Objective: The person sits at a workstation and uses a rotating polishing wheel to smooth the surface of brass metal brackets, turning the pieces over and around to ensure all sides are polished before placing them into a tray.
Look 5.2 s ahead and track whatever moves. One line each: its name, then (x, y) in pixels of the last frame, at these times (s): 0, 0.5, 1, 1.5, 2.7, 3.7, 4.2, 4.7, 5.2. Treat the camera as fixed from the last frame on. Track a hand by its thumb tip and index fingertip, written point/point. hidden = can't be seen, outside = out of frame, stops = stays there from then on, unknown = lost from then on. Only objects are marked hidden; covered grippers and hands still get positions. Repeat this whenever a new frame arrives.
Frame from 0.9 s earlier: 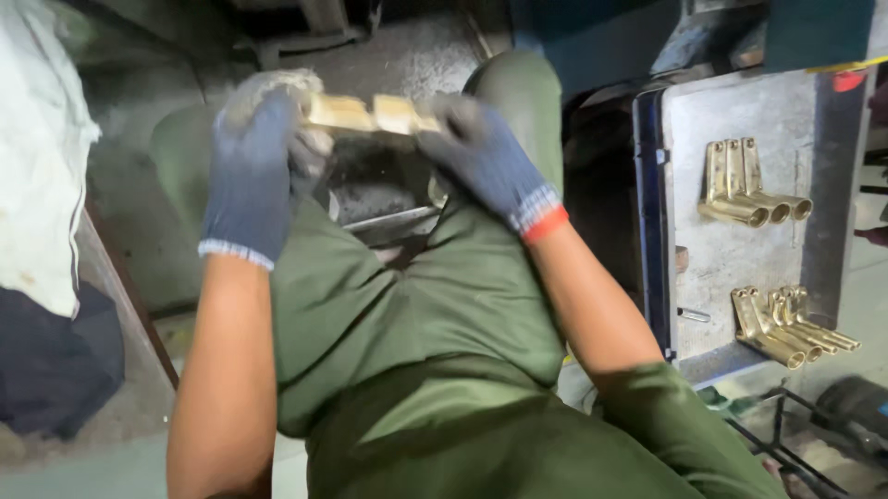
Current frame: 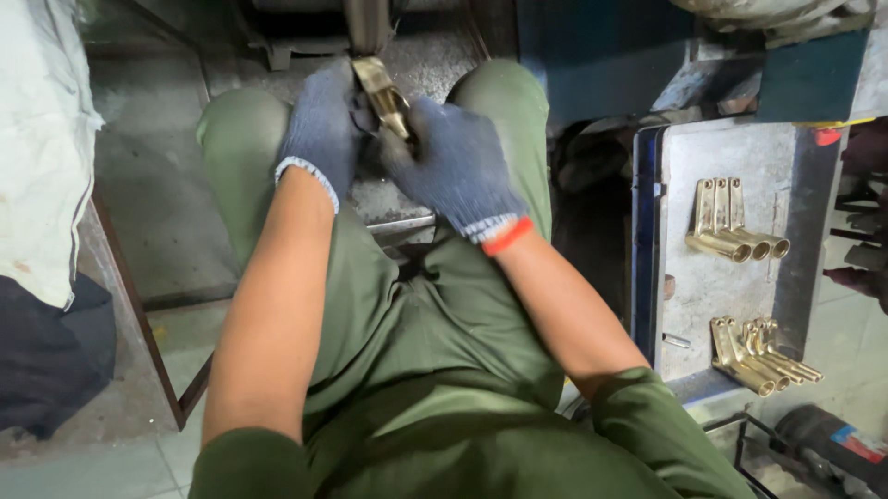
brass metal bracket: (383, 97) (394, 87) (391, 103) (393, 100) (370, 95) (413, 241) (374, 89) (391, 166) (454, 263)
left hand: (350, 68)/(371, 74) (371, 61)/(393, 74) (367, 65)/(389, 68) (367, 69)/(390, 84) (339, 51)/(368, 55) (351, 191)/(370, 162) (345, 64)/(366, 71) (323, 123)/(345, 91) (411, 204)/(416, 185)
right hand: (386, 139)/(419, 141) (386, 118)/(421, 129) (397, 163)/(423, 162) (390, 147)/(420, 150) (361, 105)/(385, 109) (433, 307)/(461, 282) (372, 116)/(399, 112) (431, 221)/(444, 189) (456, 354)/(494, 319)

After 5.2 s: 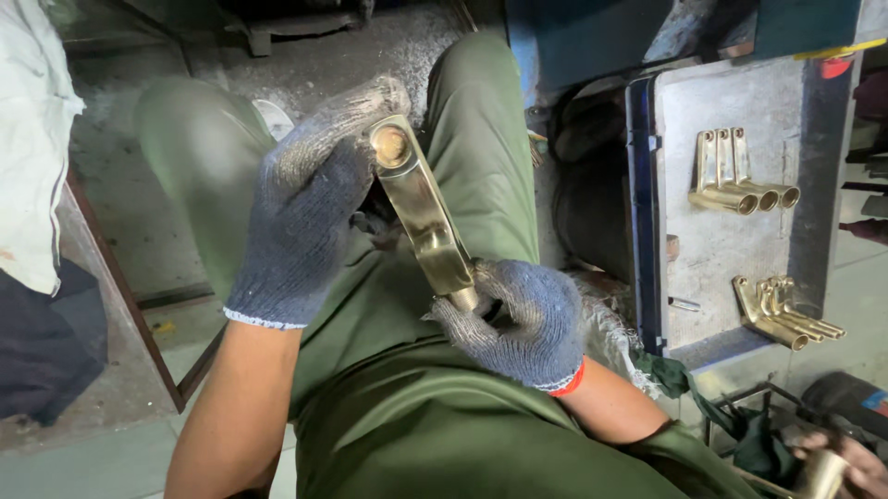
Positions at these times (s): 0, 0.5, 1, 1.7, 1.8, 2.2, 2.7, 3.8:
brass metal bracket: (423, 212) (431, 212) (425, 200) (350, 49) (355, 49) (342, 48) (355, 173) (393, 159)
left hand: (365, 143)/(377, 131) (376, 141)/(397, 137) (371, 131)/(393, 119) (324, 16)/(347, 20) (320, 9)/(343, 17) (309, 14)/(339, 17) (247, 148)/(271, 127) (331, 120)/(337, 110)
right hand: (437, 311)/(472, 271) (436, 312)/(475, 276) (429, 299)/(457, 268) (337, 59)/(370, 78) (334, 57)/(369, 76) (324, 55)/(361, 69) (423, 205)/(427, 162) (419, 232)/(426, 219)

